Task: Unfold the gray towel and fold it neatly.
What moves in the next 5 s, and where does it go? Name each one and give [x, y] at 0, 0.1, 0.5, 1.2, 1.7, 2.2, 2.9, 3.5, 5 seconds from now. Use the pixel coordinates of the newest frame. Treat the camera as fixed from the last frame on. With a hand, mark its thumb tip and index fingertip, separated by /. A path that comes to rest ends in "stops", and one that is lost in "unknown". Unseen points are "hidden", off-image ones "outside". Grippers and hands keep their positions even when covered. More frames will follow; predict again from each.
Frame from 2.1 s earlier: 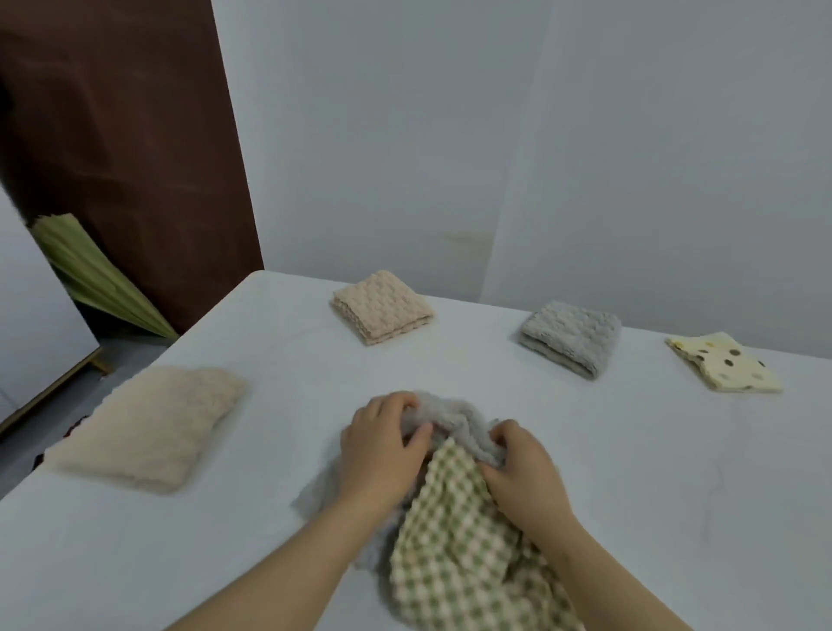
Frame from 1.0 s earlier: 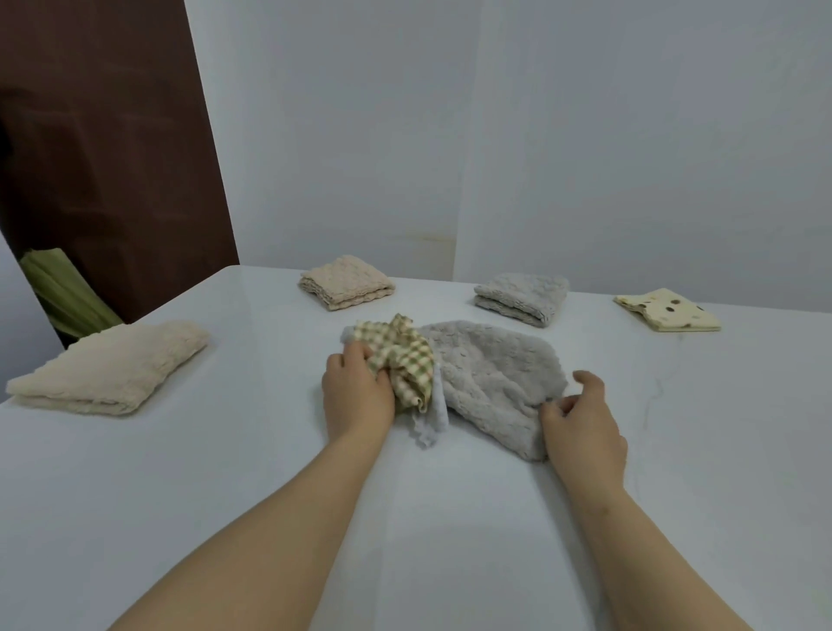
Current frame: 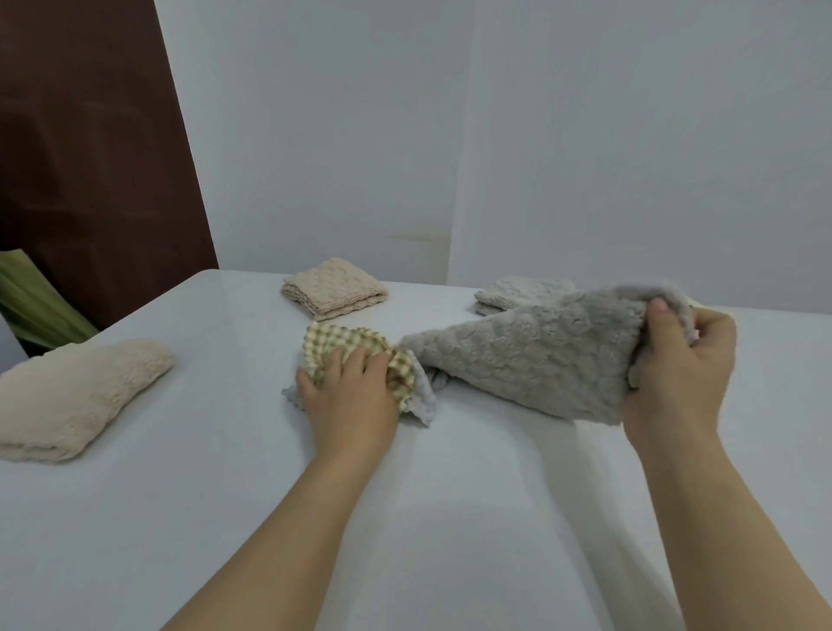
gray textured towel: [559, 354] [568, 350] [515, 475] [560, 557] [507, 548] outside [604, 565] [601, 575] [605, 587]
gray dotted towel: [419, 394] [431, 396] [432, 383] stops
green checkered cloth: [358, 358] [348, 374] [346, 392] stops
left hand: [377, 374]/[385, 342] [388, 361]/[398, 327] [443, 421]/[451, 383] [552, 477]/[531, 454] [417, 484]/[402, 427] [461, 516]/[413, 470] [484, 417]/[491, 374] [510, 515]/[502, 500] [481, 449]/[496, 434]
right hand: [654, 295]/[672, 319] [647, 282]/[667, 304] [544, 474]/[584, 476] [601, 598]/[608, 597] [574, 548]/[574, 570] [573, 519]/[577, 512] [701, 493]/[660, 480] [676, 536]/[656, 490] [669, 499]/[658, 464]

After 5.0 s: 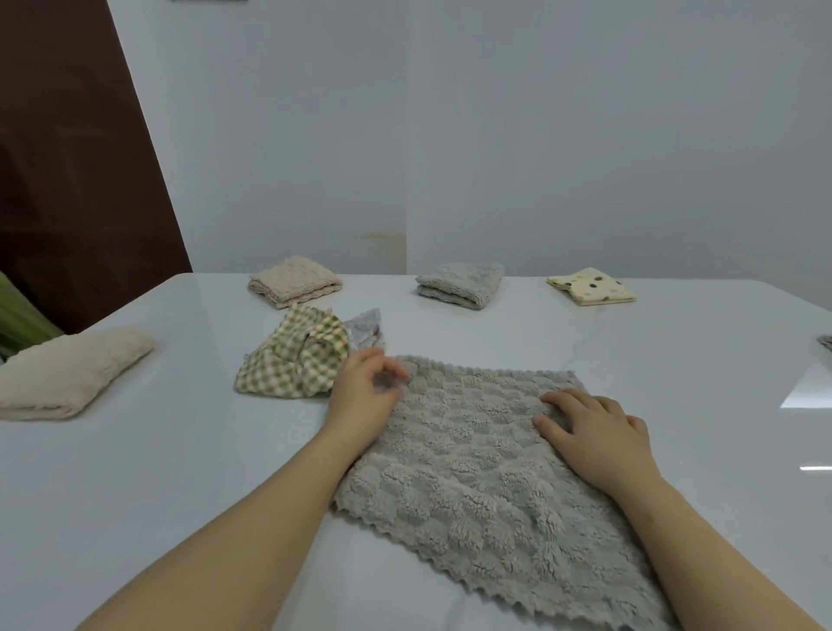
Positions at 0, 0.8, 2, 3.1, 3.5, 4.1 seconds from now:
gray textured towel: [487, 475] [505, 476] [469, 439] [468, 435] [464, 477] [471, 501]
left hand: [398, 386]/[407, 372] [440, 440]/[432, 440] [358, 483]/[367, 468] [351, 423]/[357, 443] [349, 431]/[351, 436] [357, 441]/[354, 424]
right hand: [533, 407]/[535, 388] [578, 437]/[585, 438] [570, 517]/[547, 467] [587, 463]/[566, 463] [594, 461]/[592, 472] [606, 464]/[599, 472]

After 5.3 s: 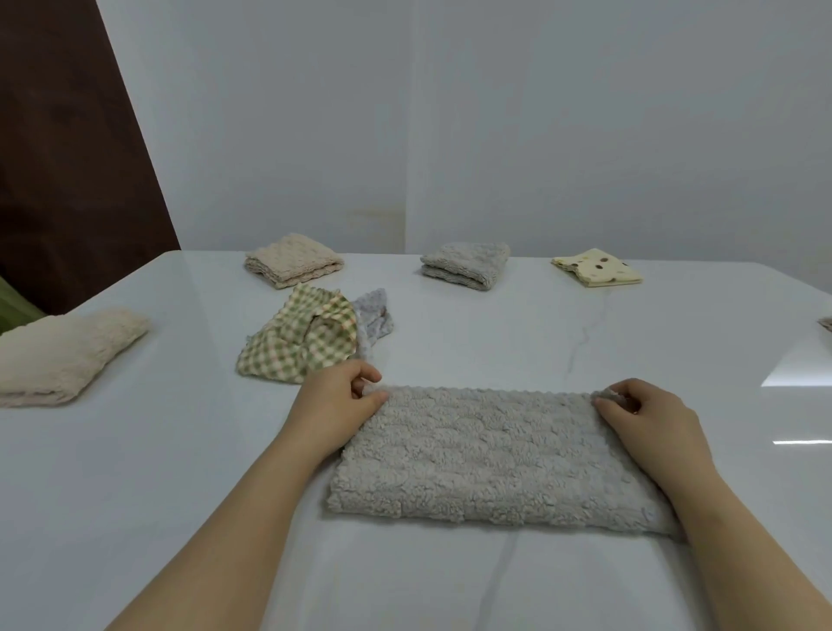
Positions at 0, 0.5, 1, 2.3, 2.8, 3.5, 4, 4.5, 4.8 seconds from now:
gray textured towel: [491, 455] [492, 450] [491, 453] [509, 433] [519, 415] [540, 424] [478, 428] stops
left hand: [385, 383]/[382, 372] [381, 372]/[381, 369] [381, 369]/[383, 371] [487, 447]/[490, 402] [516, 429]/[503, 391] [489, 418]/[483, 389] [420, 348]/[451, 363] [418, 401]/[441, 377] [465, 393]/[462, 352]
right hand: [600, 394]/[593, 401] [597, 396]/[595, 401] [589, 397]/[596, 401] [614, 426]/[628, 397] [629, 384]/[628, 394] [638, 383]/[644, 380] [501, 386]/[494, 359] [500, 420]/[482, 423] [501, 411]/[495, 366]

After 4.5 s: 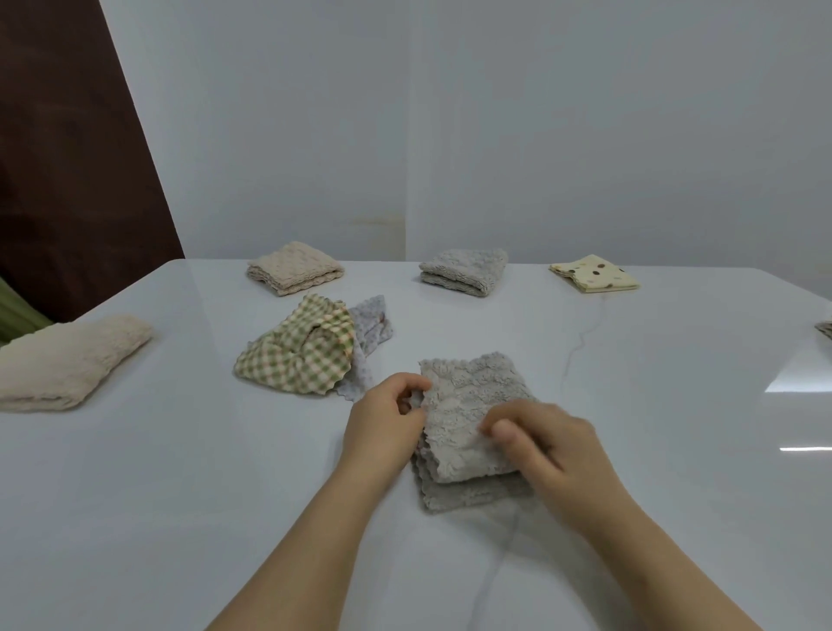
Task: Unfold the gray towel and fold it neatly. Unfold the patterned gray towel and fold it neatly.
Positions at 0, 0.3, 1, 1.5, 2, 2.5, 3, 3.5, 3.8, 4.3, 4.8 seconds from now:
gray textured towel: [471, 427] [476, 427] [480, 418] [483, 429] [531, 495] [700, 548] outside outside outside outside hidden
left hand: [415, 405]/[437, 382] [460, 397]/[458, 357] [457, 434]/[414, 382] [445, 426]/[452, 417] [531, 462]/[528, 445] [762, 514]/[765, 503] outside outside [684, 433]/[678, 421] [401, 442]/[411, 408] [294, 381]/[303, 372]
right hand: [492, 423]/[475, 426] [495, 415]/[490, 371] [513, 434]/[543, 437] [523, 425]/[545, 449] [616, 481]/[621, 475] outside outside outside [830, 461]/[810, 435] [494, 422]/[484, 401] [339, 371]/[376, 339]

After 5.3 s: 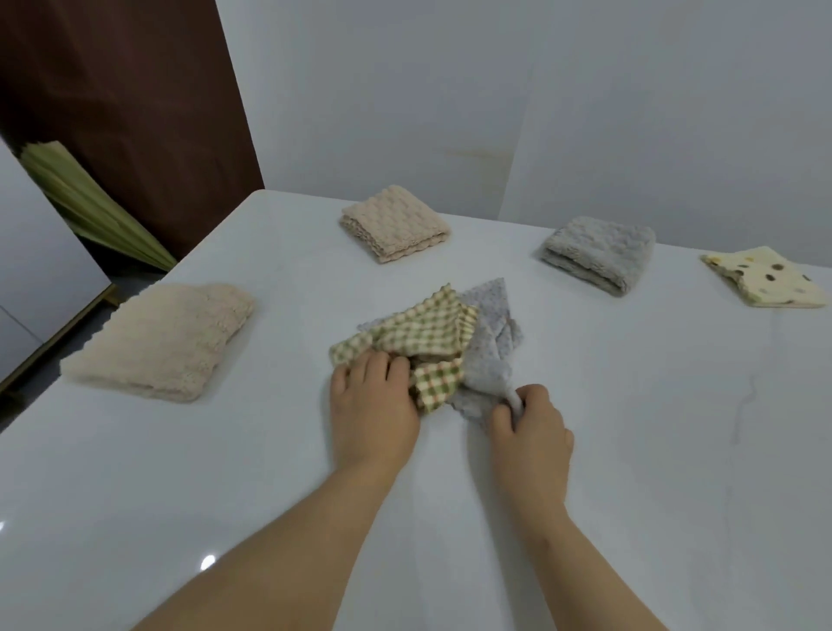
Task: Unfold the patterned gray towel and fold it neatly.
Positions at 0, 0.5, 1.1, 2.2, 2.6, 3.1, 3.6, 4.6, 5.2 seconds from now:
gray dotted towel: [487, 351] [531, 445] [542, 458] [506, 556] [492, 578] [498, 562] [502, 555] [467, 562] [489, 562]
green checkered cloth: [416, 345] [397, 382] [379, 396] stops
left hand: [402, 391]/[404, 387] [405, 465]/[416, 403] [451, 462]/[443, 408] [500, 494]/[506, 464] [498, 487]/[502, 426] [497, 485]/[498, 441] [502, 488]/[502, 439] [478, 458]/[465, 450] [486, 469]/[476, 450]
right hand: [502, 401]/[504, 413] [598, 538]/[610, 512] [633, 554]/[630, 539] [558, 546]/[565, 562] [525, 559]/[527, 507] [570, 524]/[578, 515] [571, 531]/[601, 557] outside/[500, 471] [583, 505]/[594, 524]

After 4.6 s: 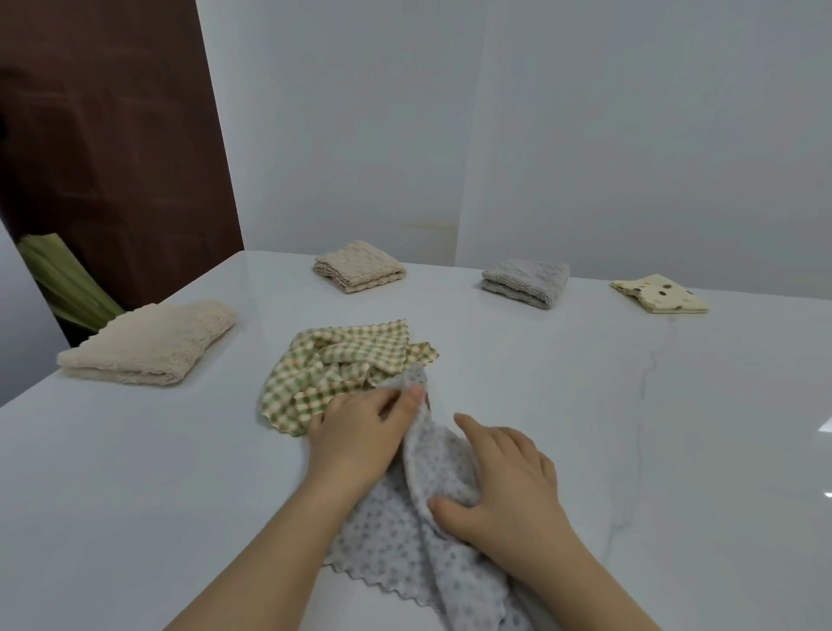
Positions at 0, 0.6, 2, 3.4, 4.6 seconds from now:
gray dotted towel: [422, 507] [444, 512] [492, 510] [532, 497] [532, 542]
left hand: [419, 384]/[415, 402] [429, 402]/[425, 405] [478, 459]/[464, 401] [432, 565]/[457, 558] [409, 499]/[416, 519]
right hand: [439, 503]/[440, 401] [505, 413]/[515, 427] [506, 441]/[514, 394] [619, 620]/[583, 597] [696, 576]/[695, 611]

